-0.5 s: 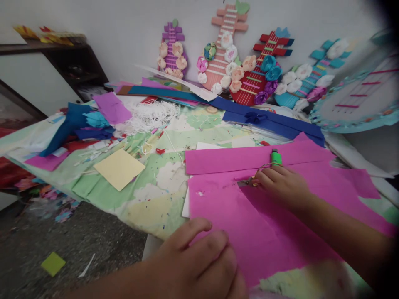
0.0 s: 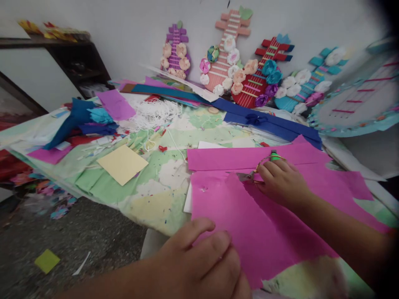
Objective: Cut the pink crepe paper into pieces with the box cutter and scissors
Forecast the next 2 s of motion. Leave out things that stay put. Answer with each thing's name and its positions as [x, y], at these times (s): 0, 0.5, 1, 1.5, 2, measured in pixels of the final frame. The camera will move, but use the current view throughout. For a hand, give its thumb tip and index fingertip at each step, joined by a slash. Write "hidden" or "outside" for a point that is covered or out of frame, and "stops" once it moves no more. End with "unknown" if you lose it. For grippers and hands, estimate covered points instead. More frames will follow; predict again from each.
gold-handled scissors: [253, 176] [238, 175] [235, 174] [234, 176] [234, 179]
left hand: [241, 273]/[237, 272] [238, 273]/[238, 272] [241, 272]/[241, 268] [240, 274]/[242, 264] [238, 278]/[234, 262]
right hand: [255, 176]/[257, 172] [239, 174]/[241, 170] [241, 172]/[241, 172] [238, 174]/[243, 174] [239, 176]/[242, 172]

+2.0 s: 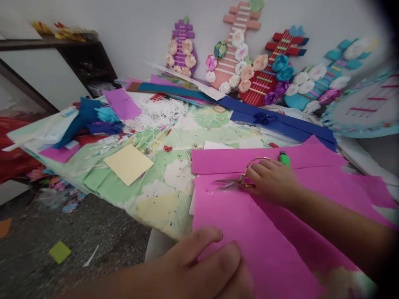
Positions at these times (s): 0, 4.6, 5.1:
gold-handled scissors: [241, 182] [251, 200] [253, 243]
small pink crepe paper piece: [246, 235] hidden [142, 230]
right hand: [247, 180]/[250, 175] [258, 220]/[244, 219] [265, 256]/[238, 267]

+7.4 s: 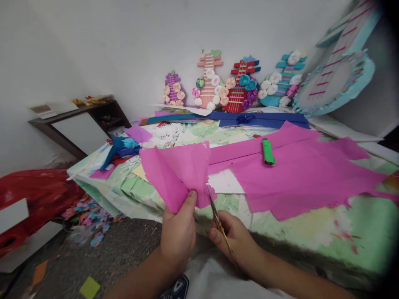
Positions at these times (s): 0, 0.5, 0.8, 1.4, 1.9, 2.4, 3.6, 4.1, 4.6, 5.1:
gold-handled scissors: [218, 221] [218, 220] [217, 215] [213, 245] [213, 242] [219, 245] [235, 228] [235, 218] [237, 212] [236, 209]
small pink crepe paper piece: [178, 173] [181, 177] [184, 180] [189, 202] [188, 201] [190, 198] [214, 176] [215, 165] [217, 160] [219, 156]
left hand: [193, 188]/[189, 184] [204, 189]/[200, 186] [202, 193]/[196, 184] [203, 213]/[202, 212] [202, 216]/[199, 211] [205, 214]/[201, 209] [229, 203]/[222, 194] [230, 189]/[225, 188] [234, 186]/[229, 186] [228, 175]/[222, 170]
right hand: [208, 229]/[216, 233] [207, 228]/[216, 230] [212, 222]/[217, 233] [205, 248]/[214, 267] [202, 248]/[211, 260] [208, 252]/[216, 257] [231, 236]/[229, 242] [226, 229]/[236, 233] [231, 220]/[235, 227] [233, 217]/[229, 221]

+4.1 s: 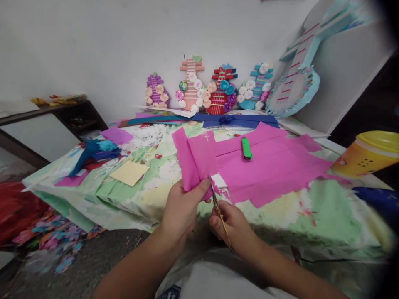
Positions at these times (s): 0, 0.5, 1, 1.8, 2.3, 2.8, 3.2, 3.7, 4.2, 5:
gold-handled scissors: [216, 207] [218, 201] [217, 198] [215, 197] [215, 195] [217, 194] [218, 186] [214, 185] [215, 188] [218, 189]
small pink crepe paper piece: [195, 158] [197, 153] [199, 150] [191, 144] [192, 143] [194, 141] [200, 144] [198, 145] [196, 143] [200, 150]
left hand: [210, 178]/[206, 179] [213, 176]/[209, 177] [208, 166]/[203, 163] [200, 157]/[195, 155] [203, 157]/[197, 156] [204, 155]/[199, 154] [209, 159]/[204, 158] [207, 159]/[202, 155] [207, 158]/[203, 156] [211, 166]/[208, 165]
right hand: [207, 217]/[218, 222] [212, 208]/[217, 216] [214, 205]/[212, 212] [207, 202]/[212, 213] [208, 202]/[213, 212] [216, 200]/[215, 213] [214, 189]/[213, 201] [208, 189]/[213, 199] [205, 191]/[213, 199] [208, 189]/[212, 196]

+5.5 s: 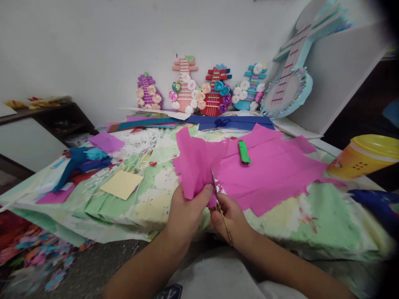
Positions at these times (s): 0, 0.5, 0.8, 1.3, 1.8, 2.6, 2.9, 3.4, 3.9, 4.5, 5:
gold-handled scissors: [218, 203] [222, 196] [221, 194] [217, 193] [207, 174] [171, 147] [212, 138] [299, 174] [264, 174] [241, 170] [229, 143]
large pink crepe paper sheet: [264, 168] [264, 168] [264, 168] [264, 168] [264, 168] [264, 168] [264, 168] [264, 168] [264, 168] [241, 176] [236, 175]
small pink crepe paper piece: [197, 164] [203, 167] [199, 169] [188, 162] [188, 166] [142, 156] [169, 135] [175, 135] [180, 135] [177, 137] [177, 137]
green box cutter: [244, 152] [244, 152] [244, 152] [244, 152] [244, 152] [244, 152] [244, 152] [244, 152] [244, 152] [244, 152] [226, 157]
white foam board: [218, 187] [218, 187] [218, 187] [218, 187] [218, 187] [218, 187] [218, 187] [218, 187] [218, 187] [195, 179] [187, 177]
left hand: [210, 183]/[206, 179] [216, 190]/[213, 190] [213, 191]/[210, 192] [203, 181]/[199, 180] [201, 185]/[196, 187] [152, 166]/[151, 167] [170, 149]/[171, 151] unknown
right hand: [208, 212]/[211, 211] [217, 213]/[210, 201] [214, 205]/[212, 203] [203, 207]/[205, 190] [196, 186]/[197, 183] [171, 138]/[171, 158] [206, 143]/[211, 154] [279, 173]/[286, 176] [257, 184]/[262, 180] [239, 179]/[242, 174] [222, 152]/[227, 153]

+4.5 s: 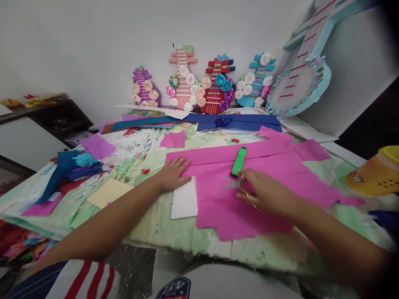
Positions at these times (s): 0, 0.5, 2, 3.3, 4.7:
gold-handled scissors: [241, 185] [228, 148] [282, 156] [186, 149] [210, 140]
large pink crepe paper sheet: [240, 191] [235, 189] [239, 188] [227, 193] [227, 193]
green box cutter: [239, 162] [225, 167] [265, 159] [265, 159] [295, 154]
white foam board: [185, 201] [177, 198] hidden hidden [308, 186]
left hand: [191, 178]/[189, 161] [179, 174]/[181, 159] [205, 214]/[203, 185] [202, 216]/[202, 187] [193, 196]/[195, 190]
right hand: [238, 196]/[241, 189] [220, 159]/[226, 160] [281, 158]/[288, 165] [185, 162]/[197, 153] [289, 168]/[294, 170]

